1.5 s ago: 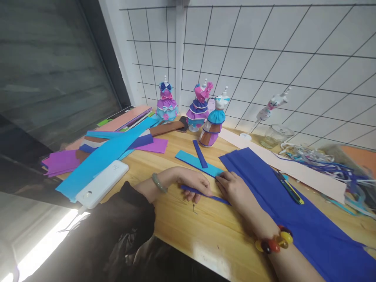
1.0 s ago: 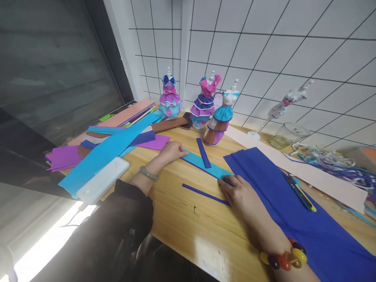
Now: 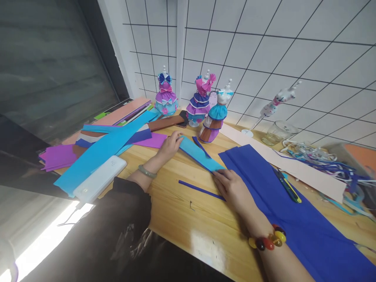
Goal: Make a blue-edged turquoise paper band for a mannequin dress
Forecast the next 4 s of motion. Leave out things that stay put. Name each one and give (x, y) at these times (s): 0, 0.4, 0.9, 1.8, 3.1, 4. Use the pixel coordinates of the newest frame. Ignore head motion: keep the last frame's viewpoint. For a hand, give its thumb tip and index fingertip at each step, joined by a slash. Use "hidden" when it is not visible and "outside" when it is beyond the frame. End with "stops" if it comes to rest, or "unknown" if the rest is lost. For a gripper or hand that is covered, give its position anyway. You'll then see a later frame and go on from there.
turquoise paper band with blue edge: (201, 156) (212, 153) (235, 141) (210, 171) (213, 156) (217, 154)
left hand: (183, 139)/(183, 134) (193, 136)/(196, 120) (228, 132)/(225, 111) (198, 166)/(196, 166) (201, 155)/(198, 156) (202, 154)/(200, 156)
right hand: (216, 181)/(211, 174) (228, 157)/(232, 140) (228, 126)/(230, 125) (243, 168)/(244, 169) (217, 188)/(211, 186) (204, 190)/(200, 189)

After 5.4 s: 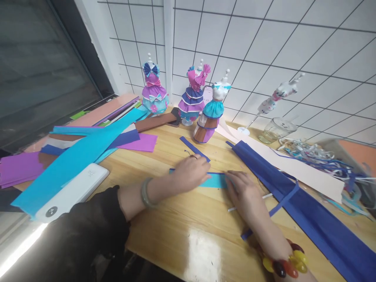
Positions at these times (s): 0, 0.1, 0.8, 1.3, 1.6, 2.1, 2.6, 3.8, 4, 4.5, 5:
turquoise paper band with blue edge: (211, 180) (214, 180) (202, 174) (206, 175) (205, 175) (210, 175) (204, 174) stops
long thin blue paper strip: (280, 205) (280, 205) (280, 205) (280, 205) (280, 205) (279, 212) (216, 170) (247, 200) (208, 193) (208, 180) (207, 181)
left hand: (210, 177)/(207, 168) (215, 187)/(213, 173) (219, 202)/(212, 174) (209, 198)/(203, 170) (208, 195)/(202, 170) (207, 194)/(201, 171) (212, 195)/(219, 176) (204, 200)/(199, 204) (197, 191)/(191, 195) (177, 173)/(173, 177) (176, 177)/(166, 176)
right hand: (228, 181)/(224, 175) (222, 185)/(216, 177) (228, 184)/(231, 175) (229, 183)/(232, 175) (231, 181)/(233, 172) (288, 180)/(301, 177) (215, 210)/(206, 206) (210, 198)/(204, 199) (214, 194)/(217, 206) (226, 186)/(226, 192) (228, 185)/(229, 191)

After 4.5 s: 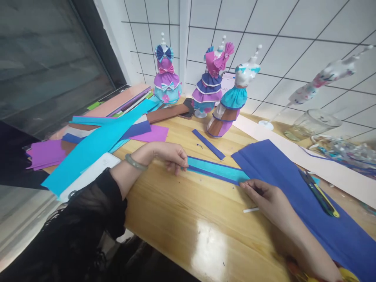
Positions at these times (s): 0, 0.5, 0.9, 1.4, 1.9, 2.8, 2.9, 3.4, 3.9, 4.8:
long thin blue paper strip: (223, 178) (222, 179) (227, 182) (235, 185) (239, 184) (233, 184) stops
large dark blue paper sheet: (300, 205) (300, 205) (300, 205) (326, 220) (337, 224) (334, 220) stops
left hand: (189, 168)/(184, 172) (187, 172)/(176, 170) (188, 174)/(178, 171) (190, 173)/(178, 170) (188, 173)/(177, 169) (188, 174)/(177, 170) (188, 174)/(177, 170) (189, 174)/(177, 170) (187, 173)/(176, 171) (185, 162)/(183, 162)
right hand: (243, 185)/(241, 192) (245, 185)/(244, 190) (255, 183)/(252, 189) (264, 185)/(269, 185) (278, 183)/(276, 185) (259, 191)/(257, 188) (257, 193)/(256, 191) (261, 193)/(263, 198) (267, 191)/(266, 192) (266, 192)/(263, 192)

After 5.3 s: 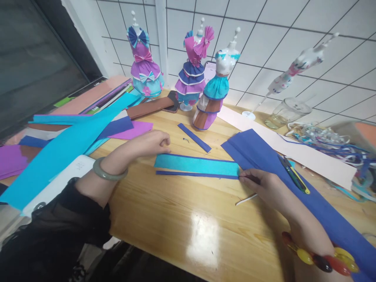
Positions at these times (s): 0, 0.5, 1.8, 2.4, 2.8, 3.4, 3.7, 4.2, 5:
long thin blue paper strip: (214, 175) (217, 176) (234, 234) (239, 216) (242, 196) (233, 195) (231, 195) (231, 195) (229, 190)
large dark blue paper sheet: (305, 201) (305, 201) (305, 201) (316, 201) (297, 187) (332, 205) (326, 209) (329, 209) (336, 211)
left hand: (171, 152)/(168, 148) (183, 173)/(182, 169) (198, 194)/(196, 197) (200, 194)/(198, 195) (200, 194)/(198, 195) (200, 193)/(202, 189) (200, 193)/(201, 191) (200, 192)/(202, 191) (200, 193)/(199, 193)
right hand: (242, 179)/(239, 181) (242, 179)/(241, 182) (263, 189)/(265, 197) (266, 184)/(264, 182) (296, 171)/(293, 168) (276, 175)/(273, 171) (272, 171)/(268, 164) (269, 169)/(266, 161) (272, 171)/(271, 171)

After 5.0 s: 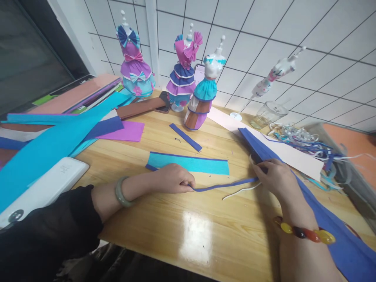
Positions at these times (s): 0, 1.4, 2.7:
long thin blue paper strip: (219, 186) (213, 202) (211, 204)
large dark blue paper sheet: (308, 200) (315, 150) hidden
left hand: (191, 190)/(191, 191) (186, 208)/(189, 207) (191, 206)/(188, 205)
right hand: (257, 167)/(256, 168) (300, 171)/(312, 159) unknown

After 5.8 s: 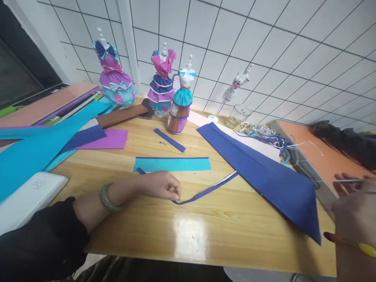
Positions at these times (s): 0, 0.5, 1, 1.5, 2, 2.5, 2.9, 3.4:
long thin blue paper strip: (197, 197) (197, 197) (188, 201) stops
thin roll of white double-sided tape: hidden hidden (293, 187) (237, 167) (236, 169) (231, 171) (234, 172) (235, 179)
left hand: (178, 200)/(177, 201) (179, 201)/(179, 199) (182, 169)/(186, 163) (184, 173)/(187, 171) (180, 169)/(182, 173) (179, 170)/(176, 177) (179, 171)/(182, 170) (178, 162)/(171, 174)

